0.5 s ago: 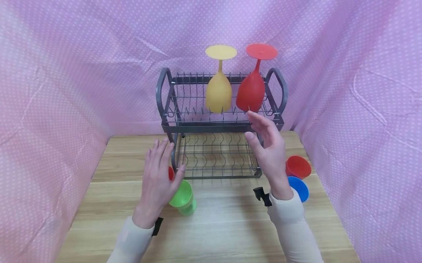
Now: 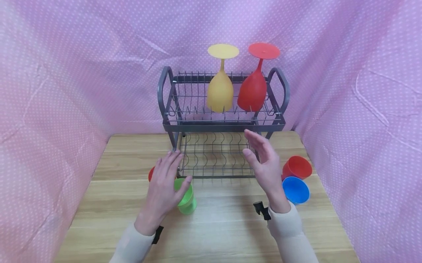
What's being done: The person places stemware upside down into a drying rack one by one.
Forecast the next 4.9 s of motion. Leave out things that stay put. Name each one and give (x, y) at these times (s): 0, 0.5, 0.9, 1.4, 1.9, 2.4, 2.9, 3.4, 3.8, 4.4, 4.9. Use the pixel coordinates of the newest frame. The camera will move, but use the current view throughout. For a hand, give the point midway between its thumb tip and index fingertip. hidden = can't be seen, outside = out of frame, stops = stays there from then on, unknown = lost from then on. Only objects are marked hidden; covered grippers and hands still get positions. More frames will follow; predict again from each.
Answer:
green plastic wine glass: (185, 198) (185, 198) (185, 198) (185, 198) (185, 198) (185, 197) (188, 195) (194, 190) (197, 185) (202, 181) (207, 178)
left hand: (184, 166) (192, 178) (194, 186) (193, 193) (191, 197) (189, 199) (191, 196) (192, 191) (191, 186) (191, 182) (190, 179)
right hand: (246, 141) (242, 155) (237, 161) (236, 166) (235, 167) (235, 167) (237, 167) (239, 167) (241, 168) (243, 171) (246, 170)

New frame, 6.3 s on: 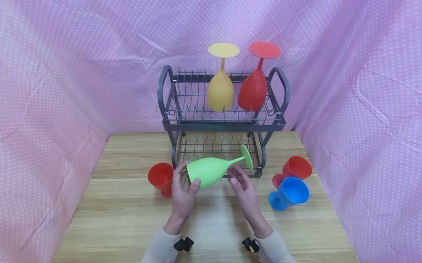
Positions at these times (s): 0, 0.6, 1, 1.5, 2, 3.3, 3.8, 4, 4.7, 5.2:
green plastic wine glass: (213, 169) (214, 170) (216, 169) (218, 168) (224, 167) (230, 156) (232, 142) (231, 136) (223, 106) (217, 90)
left hand: (191, 172) (192, 172) (194, 173) (196, 174) (188, 169) (172, 138) stops
right hand: (231, 173) (223, 172) (223, 169) (224, 167) (230, 165) (239, 153) (240, 139) (240, 132) (232, 101) (224, 84)

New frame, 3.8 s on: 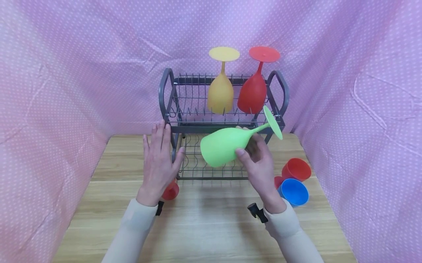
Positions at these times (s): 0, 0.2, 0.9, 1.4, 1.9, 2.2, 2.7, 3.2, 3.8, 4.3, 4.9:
green plastic wine glass: (232, 143) (231, 137) (224, 108) (217, 92) (206, 81) (200, 79) (192, 80) (190, 84) (188, 89) stops
right hand: (240, 140) (240, 134) (232, 103) (224, 87) (210, 76) (203, 73) (192, 72) (188, 74) (186, 79) (186, 77) (198, 80)

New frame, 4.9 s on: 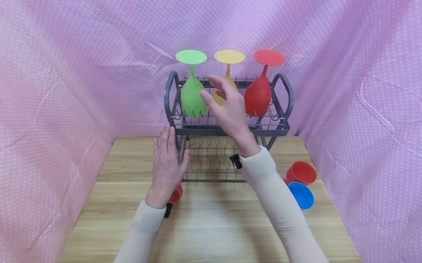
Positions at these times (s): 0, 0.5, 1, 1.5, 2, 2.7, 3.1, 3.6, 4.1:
left hand: (177, 139) (178, 138) (177, 139) (174, 147) (169, 160) (167, 169) (172, 173) (175, 178) (176, 179)
right hand: (202, 83) (219, 98) (232, 113) (236, 134) (237, 153) (239, 170) (239, 176) (239, 181) (239, 182)

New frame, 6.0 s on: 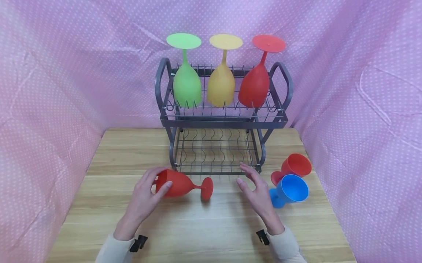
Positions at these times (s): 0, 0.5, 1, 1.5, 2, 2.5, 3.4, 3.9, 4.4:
red plastic wine glass: (179, 184) (184, 181) (193, 175) (201, 170) (211, 170) (218, 169) (226, 167) (241, 159) (249, 152)
left hand: (167, 177) (165, 175) (171, 169) (177, 166) (187, 166) (194, 166) (196, 168) (198, 173) (199, 177)
right hand: (238, 173) (238, 172) (239, 170) (234, 170) (229, 168) (226, 167) (231, 165) (246, 157) (252, 150)

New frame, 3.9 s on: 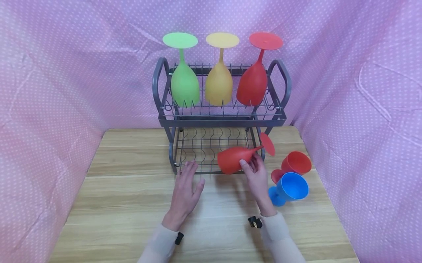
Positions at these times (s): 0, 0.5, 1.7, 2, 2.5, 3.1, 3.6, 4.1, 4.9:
red plastic wine glass: (240, 158) (248, 151) (247, 149) stops
left hand: (198, 173) (198, 177) (199, 182) stops
right hand: (245, 156) (251, 149) (247, 145) (246, 146) (245, 146) (250, 154) (261, 162) (286, 170) (308, 182)

